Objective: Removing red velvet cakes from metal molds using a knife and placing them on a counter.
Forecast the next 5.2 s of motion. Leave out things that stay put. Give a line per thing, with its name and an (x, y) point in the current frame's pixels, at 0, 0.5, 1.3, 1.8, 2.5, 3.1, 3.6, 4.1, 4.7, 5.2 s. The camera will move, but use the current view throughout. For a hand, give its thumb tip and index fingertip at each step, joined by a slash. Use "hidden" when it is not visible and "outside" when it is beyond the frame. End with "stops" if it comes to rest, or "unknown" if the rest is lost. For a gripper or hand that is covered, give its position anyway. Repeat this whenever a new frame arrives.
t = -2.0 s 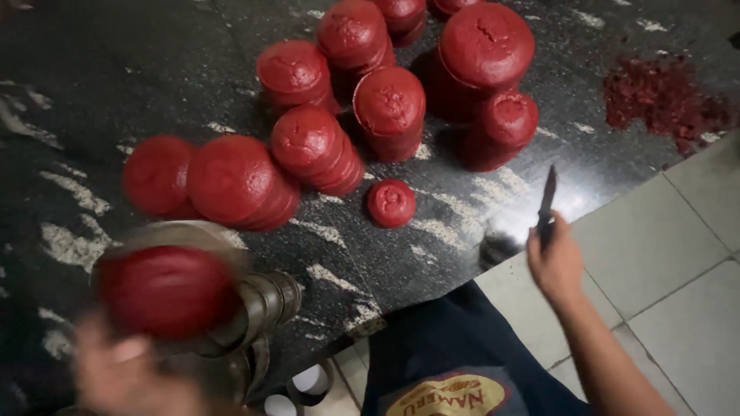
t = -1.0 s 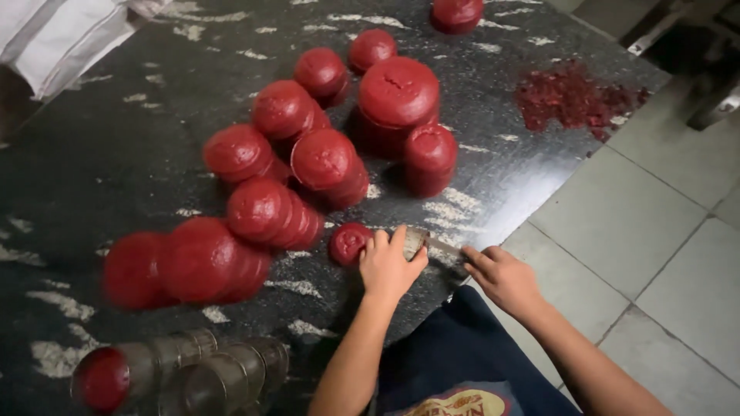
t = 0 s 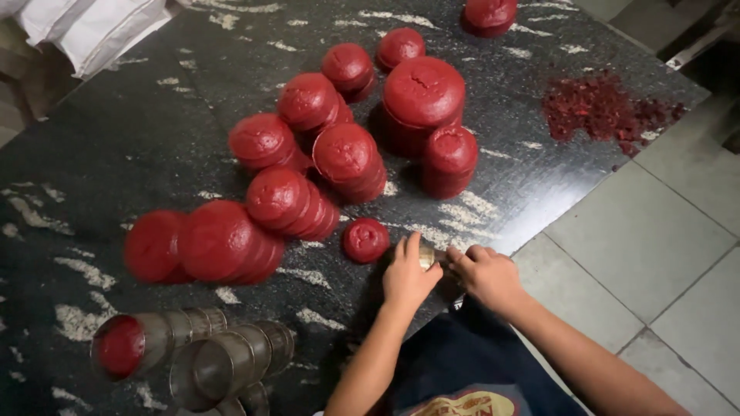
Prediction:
black-handled knife: (446, 261) (442, 276) (433, 267) (436, 273) (448, 279) (434, 233) stops
small round metal mold: (425, 257) (415, 288) (411, 269) (407, 289) (404, 292) (400, 278) (407, 277) (325, 288) (340, 345) (329, 358)
small red velvet cake: hidden hidden hidden (421, 294) (419, 294) (414, 282) (416, 280) (418, 278) (391, 234) (356, 243)
left hand: (438, 268)/(415, 233) (430, 302)/(407, 273) (425, 274)/(397, 245) (423, 311)/(401, 285) (415, 315)/(381, 280) (380, 276)/(386, 259) (425, 314)/(417, 279) (300, 318)/(299, 286) (317, 358)/(326, 344) (293, 387)/(289, 388)
right hand: (454, 272)/(450, 250) (447, 281)/(445, 267) (445, 279)/(437, 261) (440, 279)/(436, 271) (453, 276)/(453, 273) (443, 254)/(432, 254) (440, 248)/(411, 259) (438, 244)/(403, 255) (383, 258)/(385, 209) (354, 271)/(340, 218)

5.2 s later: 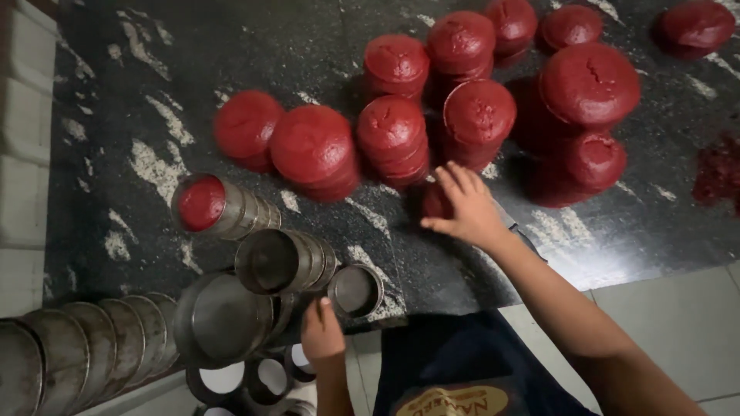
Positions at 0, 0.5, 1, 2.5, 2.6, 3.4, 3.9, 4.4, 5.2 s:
black-handled knife: (517, 231) (500, 215) (528, 248) (543, 283) (554, 287) (498, 257) (579, 265) (635, 256) (624, 255)
small red velvet cake: (439, 201) (454, 198) stops
small round metal mold: (205, 203) (205, 203) (200, 210) (195, 201) (193, 199) (344, 253) (435, 286) (457, 270) (499, 240)
small red velvet cake: (201, 203) (201, 203) (196, 209) (192, 199) (190, 196) (346, 252) (439, 285) (463, 269) (511, 243)
left hand: (323, 301)/(316, 299) (199, 325)/(218, 316) (161, 221)/(172, 224) (170, 225)/(189, 223) (165, 221)/(184, 220) unknown
right hand: (427, 226)/(439, 170) (513, 211)/(525, 194) (526, 277)/(531, 266) (525, 309)/(538, 282) (540, 303)/(562, 286) (499, 275)/(511, 247) (566, 285)/(588, 267) (641, 289)/(645, 266) (645, 286)/(652, 265)

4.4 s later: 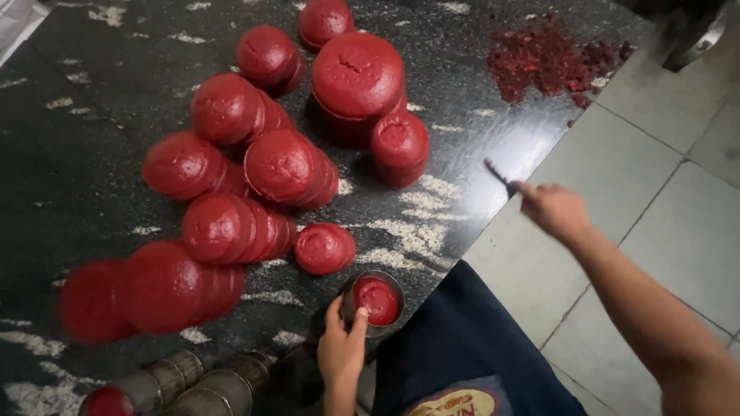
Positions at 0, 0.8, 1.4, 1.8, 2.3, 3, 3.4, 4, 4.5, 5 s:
black-handled knife: (504, 181) (493, 188) (537, 152) (545, 209) (520, 231) (440, 228) (430, 225) (422, 227) (419, 248) (425, 245)
small round metal mold: (373, 303) (390, 251) (395, 230) (395, 231) (399, 227) (405, 232) (411, 249) (408, 240) (404, 259) (406, 275)
small red velvet cake: (375, 302) (398, 250) (403, 229) (404, 231) (410, 227) hidden hidden hidden hidden hidden
left hand: (361, 310)/(342, 298) (391, 260)/(358, 244) (396, 229)/(372, 216) (397, 224)/(372, 212) (402, 217)/(376, 203) (415, 230)/(391, 212) (426, 257)/(399, 232) (424, 247)/(394, 220) (423, 258)/(384, 236) (427, 293)/(403, 279)
right hand: (525, 205)/(516, 185) (526, 202)/(519, 181) (548, 162)/(541, 173) (548, 216)/(552, 225) (536, 246)/(533, 236) (470, 241)/(460, 220) (441, 231)/(436, 218) (442, 235)/(430, 217) (436, 258)/(429, 242) (434, 251)/(435, 250)

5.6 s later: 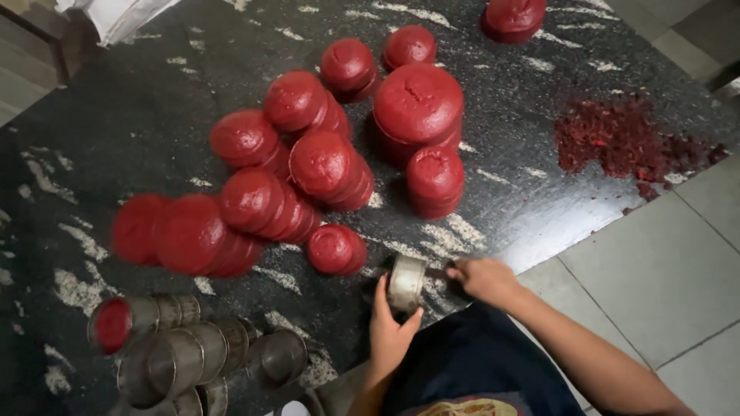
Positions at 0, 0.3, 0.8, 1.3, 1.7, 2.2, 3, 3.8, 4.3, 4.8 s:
black-handled knife: (443, 273) (472, 255) (445, 260) stops
small red velvet cake: (334, 248) (334, 248) (334, 248) (334, 248) (334, 248) (334, 248) (334, 248) (334, 248) (331, 250) (298, 259)
small round metal mold: (406, 283) (407, 294) (407, 289) (384, 277) (437, 297) (426, 310) (244, 403) (268, 374) (243, 379) (243, 379)
small red velvet cake: hidden hidden hidden (394, 283) hidden hidden (384, 323) (361, 326) (362, 285) (352, 253)
left hand: (422, 309)/(385, 274) (410, 306)/(383, 275) (396, 289)/(386, 274) (338, 289)/(362, 266) (468, 353)/(451, 311) (453, 372)/(430, 334) outside/(197, 400) (238, 394)/(240, 391) (334, 285)/(279, 252) (282, 274)/(264, 258)
right hand: (450, 269)/(458, 267) (467, 261)/(471, 255) (422, 273)/(414, 262) (452, 249)/(426, 251) (464, 351)/(437, 274) (440, 348)/(419, 286) (385, 295)/(367, 299) (367, 296)/(351, 300) (387, 258)/(354, 259) (350, 250)/(357, 225)

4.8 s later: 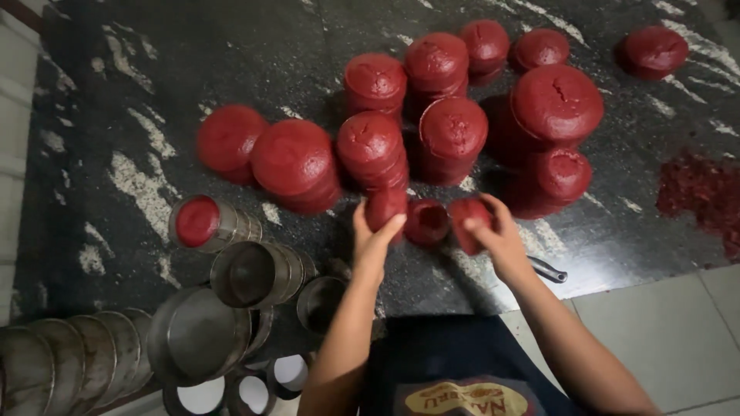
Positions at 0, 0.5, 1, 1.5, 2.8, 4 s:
small red velvet cake: (385, 213) (369, 230) (437, 209) (428, 207) (428, 213) (498, 182)
small red velvet cake: (471, 223) (423, 216) (425, 222) (427, 228) (426, 236) (488, 204)
small red velvet cake: (427, 222) (427, 222) (428, 229) (430, 235) (425, 244) (480, 216)
left hand: (401, 218)/(372, 197) (385, 244)/(344, 216) (453, 234)/(430, 179) (394, 208)/(392, 196) (398, 214)/(398, 207) (455, 208)/(452, 208)
right hand: (479, 219)/(481, 198) (416, 248)/(428, 195) (476, 254)/(496, 225) (471, 208)/(467, 191) (457, 211)/(457, 197) (537, 218)/(524, 210)

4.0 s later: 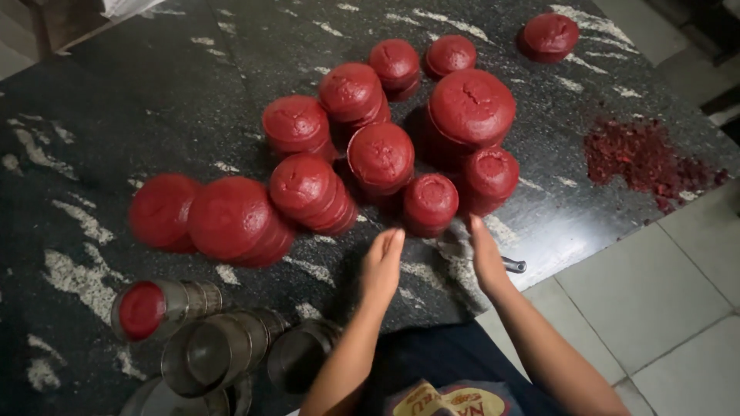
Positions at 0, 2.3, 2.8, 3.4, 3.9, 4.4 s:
black-handled knife: (504, 261) (523, 262) (512, 286) (452, 284) (439, 306) (442, 305)
metal mold with red cake: (143, 310) (172, 339) (416, 286) (424, 294) (416, 317) (415, 332)
left hand: (399, 234)/(399, 232) (146, 370)/(149, 365) (421, 281)/(395, 262) (438, 306)/(416, 274) (436, 324)/(402, 296) (431, 360)/(412, 331)
right hand: (481, 222)/(470, 215) (521, 290)/(531, 260) (534, 299)/(522, 272) (462, 299)/(455, 275) (449, 311)/(445, 294) (451, 307)/(446, 306)

